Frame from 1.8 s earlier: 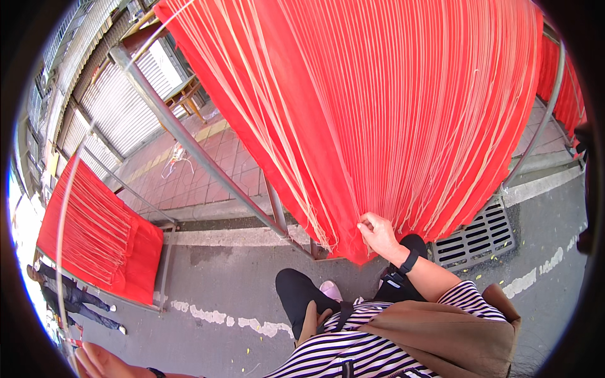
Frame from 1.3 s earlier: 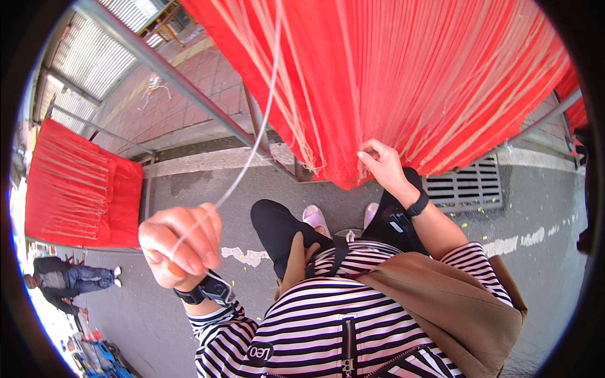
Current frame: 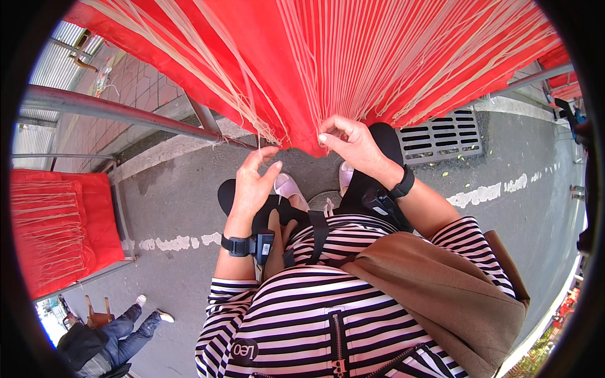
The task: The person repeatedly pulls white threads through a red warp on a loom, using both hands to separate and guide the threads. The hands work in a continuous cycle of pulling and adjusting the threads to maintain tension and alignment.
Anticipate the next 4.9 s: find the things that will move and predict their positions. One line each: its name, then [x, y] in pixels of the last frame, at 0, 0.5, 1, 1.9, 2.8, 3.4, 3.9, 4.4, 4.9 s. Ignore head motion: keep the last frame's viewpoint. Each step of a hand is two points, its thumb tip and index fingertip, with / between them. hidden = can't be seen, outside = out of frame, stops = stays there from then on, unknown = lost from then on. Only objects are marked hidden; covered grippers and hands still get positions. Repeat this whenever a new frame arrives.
long white thread: hidden [307, 119] [306, 127] [277, 133] [202, 138] [51, 136] [31, 137] hidden hidden
left hand: [279, 165]/[276, 151] [302, 155]/[300, 149] [305, 149]/[304, 142] [255, 173]/[259, 175] [173, 327]/[174, 320] unknown
right hand: [320, 139]/[320, 136] [315, 148]/[315, 143] [314, 153]/[315, 149] [329, 129]/[326, 127] [333, 127]/[333, 127] [326, 128]/[325, 128] [335, 120]/[334, 118] [355, 104]/[355, 104] [359, 103]/[358, 103]

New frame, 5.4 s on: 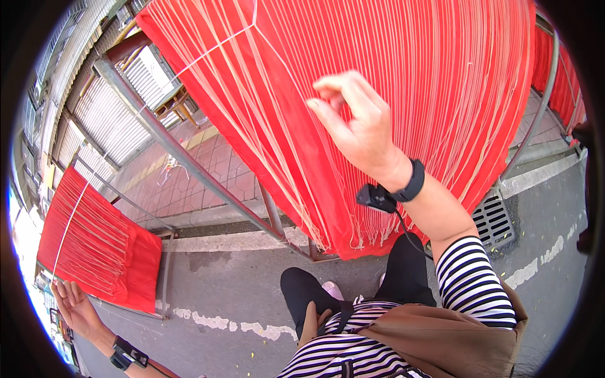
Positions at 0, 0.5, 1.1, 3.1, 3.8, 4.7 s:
long white thread: [151, 102] [176, 77] [313, 14] [342, 167] [299, 213] [346, 258]
left hand: [57, 294]/[55, 282] [60, 300]/[58, 288] [57, 302]/[54, 291] [350, 213]/[349, 196] [328, 254]/[338, 250] [342, 270]/[350, 275]
right hand: [312, 104]/[318, 90] [288, 40]/[295, 40] [333, 29]/[323, 35] [379, 150]/[324, 113] [343, 233]/[326, 236] [345, 236]/[333, 240]

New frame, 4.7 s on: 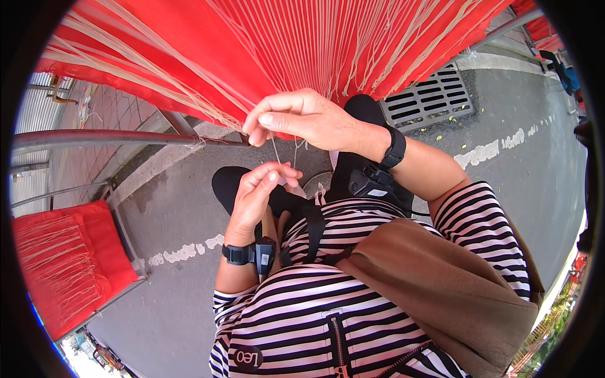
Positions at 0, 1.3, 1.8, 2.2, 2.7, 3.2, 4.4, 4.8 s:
long white thread: [277, 153] [227, 161] [269, 169] [278, 166] [267, 186] [352, 158] [415, 3] [373, 13]
left hand: [276, 170]/[290, 172] [230, 193]/[243, 199] [177, 200]/[184, 197] [162, 211]/[170, 206] [149, 229]/[154, 226] [232, 164]/[239, 163] [380, 137]/[383, 137] [363, 122]/[370, 124]
right hand: [264, 123]/[248, 135] [282, 137]/[270, 151] [354, 81]/[337, 89] [396, 72]/[381, 76] [432, 63]/[419, 65] [505, 72]/[484, 66] [531, 73]/[515, 59] [482, 66]/[465, 61]

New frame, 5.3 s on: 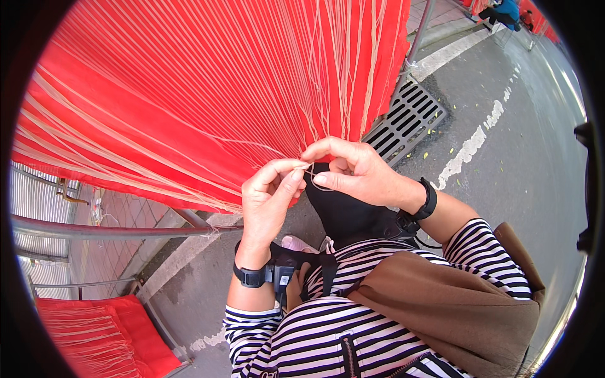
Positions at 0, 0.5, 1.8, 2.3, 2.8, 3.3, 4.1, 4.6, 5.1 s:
long white thread: [308, 165] [308, 173] [304, 184] [298, 186] [296, 186] [297, 192] [296, 198] [275, 169] [273, 153]
left hand: [300, 172]/[303, 162] [297, 181]/[300, 173] [304, 191]/[302, 180] [286, 186]/[296, 188] [296, 195]/[299, 189] [297, 203]/[302, 198] [279, 207]/[285, 203] [287, 226]/[291, 223] [292, 249]/[289, 234]
right hand: [319, 176]/[310, 159] [317, 170]/[313, 171] [310, 176]/[307, 178] [304, 185]/[302, 186] [301, 187]/[301, 186] [304, 182]/[299, 186] [315, 195]/[311, 192] [320, 184]/[318, 186] [338, 185]/[337, 189]

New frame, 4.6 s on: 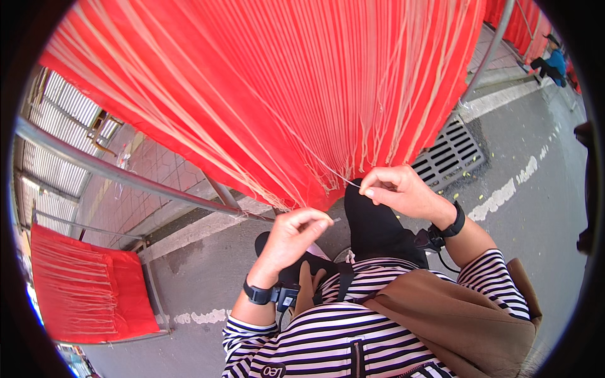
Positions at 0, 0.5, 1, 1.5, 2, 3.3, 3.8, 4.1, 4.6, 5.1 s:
long white thread: [331, 169] [328, 155] [323, 161] [325, 195] [332, 195] [243, 127] [142, 153] [84, 190] hidden [136, 172]
left hand: [325, 225]/[329, 223] [316, 250]/[317, 235] [318, 205]/[320, 189] [323, 193]/[320, 171] [331, 228]/[331, 228] [302, 230]/[323, 225] [246, 371]/[280, 346] outside unknown
right hand: [368, 193]/[365, 194] [380, 200]/[378, 203] [372, 237]/[369, 239] [359, 247]/[357, 251] [364, 248]/[362, 251] [349, 244]/[346, 241] [345, 259]/[342, 256] [344, 258]/[341, 256] [344, 255]/[341, 252] [338, 217]/[333, 213]

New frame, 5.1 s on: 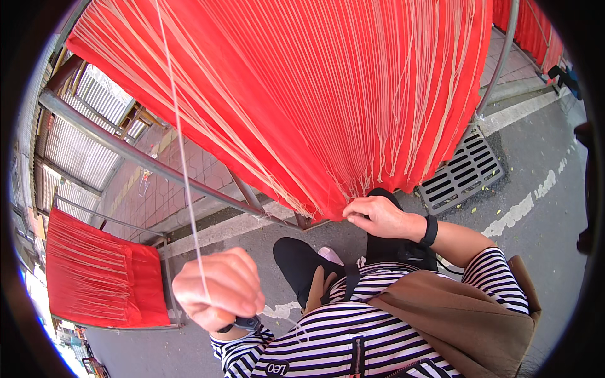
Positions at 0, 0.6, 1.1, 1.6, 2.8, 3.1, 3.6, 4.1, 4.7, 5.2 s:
long white thread: [182, 156] [251, 154] hidden hidden hidden hidden hidden hidden hidden hidden
long white thread: hidden hidden [290, 153] [293, 153] [302, 191] [307, 197] hidden hidden hidden hidden
long white thread: hidden hidden hidden hidden [319, 148] [319, 151] [314, 170] [302, 167] [283, 163] [279, 160]
left hand: [230, 318]/[249, 305] [272, 179]/[277, 174] [295, 161]/[290, 154] [297, 162]/[300, 160] [340, 233]/[345, 227] [336, 238]/[337, 229] [312, 201]/[313, 191] [306, 185]/[312, 179] [287, 193]/[295, 190] [295, 213]/[304, 211]
right hand: [352, 220]/[348, 216] [306, 156]/[312, 145] [304, 169]/[307, 163] [306, 160]/[309, 152] [327, 164]/[327, 162] [327, 164]/[325, 163] [324, 189]/[326, 184] [327, 192]/[323, 183] [325, 196]/[319, 188] [322, 187]/[327, 170]

